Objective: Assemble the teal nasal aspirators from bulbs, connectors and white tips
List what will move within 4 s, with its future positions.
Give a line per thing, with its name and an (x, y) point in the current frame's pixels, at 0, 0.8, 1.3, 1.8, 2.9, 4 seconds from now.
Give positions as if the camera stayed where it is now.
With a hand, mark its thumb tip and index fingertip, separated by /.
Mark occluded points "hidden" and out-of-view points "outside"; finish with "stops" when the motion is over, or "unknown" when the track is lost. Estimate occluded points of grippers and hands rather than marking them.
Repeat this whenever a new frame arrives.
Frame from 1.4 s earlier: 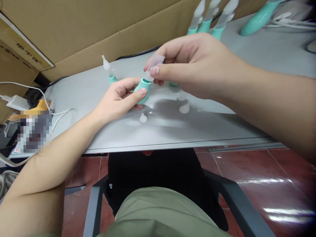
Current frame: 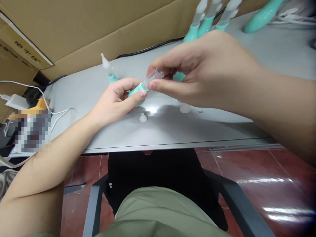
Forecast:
teal aspirator bulb: (138, 93) (134, 95) (132, 93) (130, 97) (134, 103) (130, 101)
clear plastic connector: (153, 78) (151, 83) (147, 82) (136, 75) (144, 85) (142, 95)
white nozzle tip: (143, 118) (143, 118) (143, 118) (143, 118) (151, 75) (148, 91)
left hand: (158, 97)/(148, 94) (157, 99)/(143, 99) (154, 91)/(144, 95) (138, 80)/(140, 84) (151, 89)/(147, 92) (139, 100)/(133, 107)
right hand: (147, 83)/(154, 89) (144, 87)/(148, 90) (140, 89)/(142, 89) (146, 98)/(150, 96) (149, 74)/(147, 73) (154, 86)/(152, 94)

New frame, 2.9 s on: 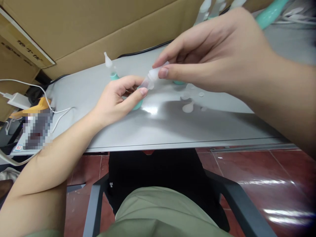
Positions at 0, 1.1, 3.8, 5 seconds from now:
teal aspirator bulb: (137, 102) (133, 100) (142, 69) (142, 69)
clear plastic connector: (147, 84) (145, 94) (140, 60) (140, 60)
white nozzle tip: (155, 74) (151, 90) (138, 50) (138, 50)
white nozzle tip: (188, 108) (188, 108) (187, 102) (161, 77)
small clear tip insert: (203, 109) (203, 109) hidden (170, 72)
left hand: (154, 88)/(150, 91) (142, 99)/(135, 106) (173, 101)/(182, 107) (153, 80)/(149, 76)
right hand: (152, 73)/(150, 72) (157, 85)/(155, 94) unknown

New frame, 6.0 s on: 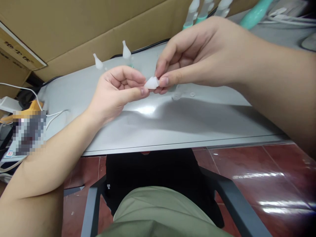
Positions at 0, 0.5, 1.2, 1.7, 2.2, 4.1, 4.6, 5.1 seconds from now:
clear plastic connector: (178, 93) (178, 93) (178, 93) (178, 93) (178, 93) (178, 93) (178, 93) (171, 97)
white nozzle tip: (152, 83) (153, 92) (147, 78) (150, 83) (150, 86) (149, 109) stops
small clear tip insert: (157, 82) (158, 91) hidden hidden hidden hidden hidden hidden
left hand: (145, 85)/(141, 81) (154, 97)/(146, 92) (143, 79)/(138, 77) (150, 86)/(138, 84) (150, 88)/(142, 88) (159, 117)/(171, 89) (165, 126)/(176, 89) (164, 116)/(177, 91)
right hand: (157, 86)/(158, 80) (149, 93)/(150, 87) (147, 72)/(151, 75) (149, 82)/(154, 83) (145, 88)/(146, 86) unknown

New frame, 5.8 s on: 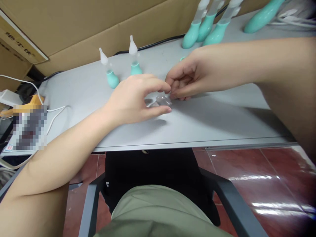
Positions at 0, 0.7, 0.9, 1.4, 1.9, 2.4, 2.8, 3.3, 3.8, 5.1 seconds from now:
clear plastic connector: (163, 98) (163, 94) (158, 75) (152, 72) (152, 73) (152, 74) (153, 74) (154, 79) (151, 71) (158, 70)
small clear valve cap: hidden hidden (165, 70) (158, 68) (157, 70) (158, 72) (160, 72) (161, 78) (158, 68) hidden
left hand: (163, 107)/(169, 96) (158, 98)/(166, 96) (157, 75)/(157, 76) (150, 66)/(156, 59) (153, 63)/(156, 60) (155, 66)/(156, 61) (157, 66)/(154, 62) (161, 74)/(155, 69) (154, 65)/(150, 59) (166, 76)/(155, 67)
right hand: (171, 92)/(167, 95) (174, 84)/(165, 88) (163, 71)/(161, 71) (143, 76)/(158, 68) (144, 78)/(161, 70) (144, 79)/(161, 70) (151, 80)/(163, 68) (150, 84)/(165, 74) (152, 72)/(160, 67) (149, 68)/(158, 64)

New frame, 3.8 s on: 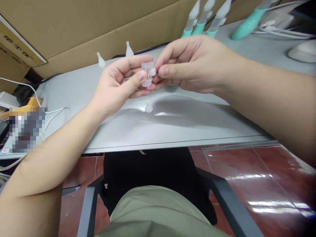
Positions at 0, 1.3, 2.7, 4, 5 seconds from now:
teal aspirator bulb: (171, 82) (171, 82) (171, 82) (145, 76) (136, 82)
clear plastic connector: (147, 74) (153, 73) (174, 37) (168, 40) (153, 72)
left hand: (149, 68)/(146, 63) (160, 79)/(151, 70) (151, 86)/(145, 79) (152, 82)/(147, 72) (151, 77)/(143, 87)
right hand: (147, 75)/(155, 71) (144, 71)/(153, 68) (175, 33)/(163, 30) (156, 52)/(165, 40) (148, 82)/(142, 75)

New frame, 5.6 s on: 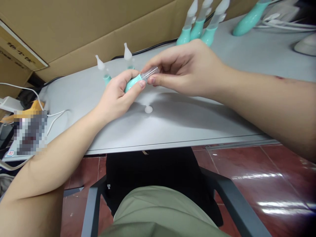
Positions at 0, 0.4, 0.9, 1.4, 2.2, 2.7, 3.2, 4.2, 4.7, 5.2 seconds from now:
teal aspirator bulb: (133, 84) (131, 82) (135, 91) (136, 92) (135, 96) (136, 96) (136, 95) (132, 96) (136, 98) (143, 97)
clear plastic connector: (150, 74) (149, 73) (144, 74) (145, 79) (146, 83) (147, 86) (148, 87) (144, 83) (149, 90) (149, 82)
white nozzle tip: (149, 109) (149, 109) (149, 109) (153, 79) (151, 74) (153, 79) (153, 81) (151, 76) (156, 85) (153, 72)
left hand: (150, 78)/(142, 87) (155, 71)/(144, 82) (148, 78)/(144, 79) (145, 83)/(144, 84) (150, 86)/(146, 89) (152, 88)/(147, 92) (150, 90)/(149, 92) (150, 85)/(148, 89) (150, 92)/(148, 97) (155, 84)/(148, 72)
right hand: (142, 89)/(137, 77) (138, 88)/(137, 76) (148, 115)/(146, 112) (152, 81)/(160, 79) (150, 74)/(154, 72) (151, 78)/(153, 79) (151, 79)/(154, 80) (148, 74)/(145, 78) (152, 85)/(150, 89) (141, 91)/(148, 85)

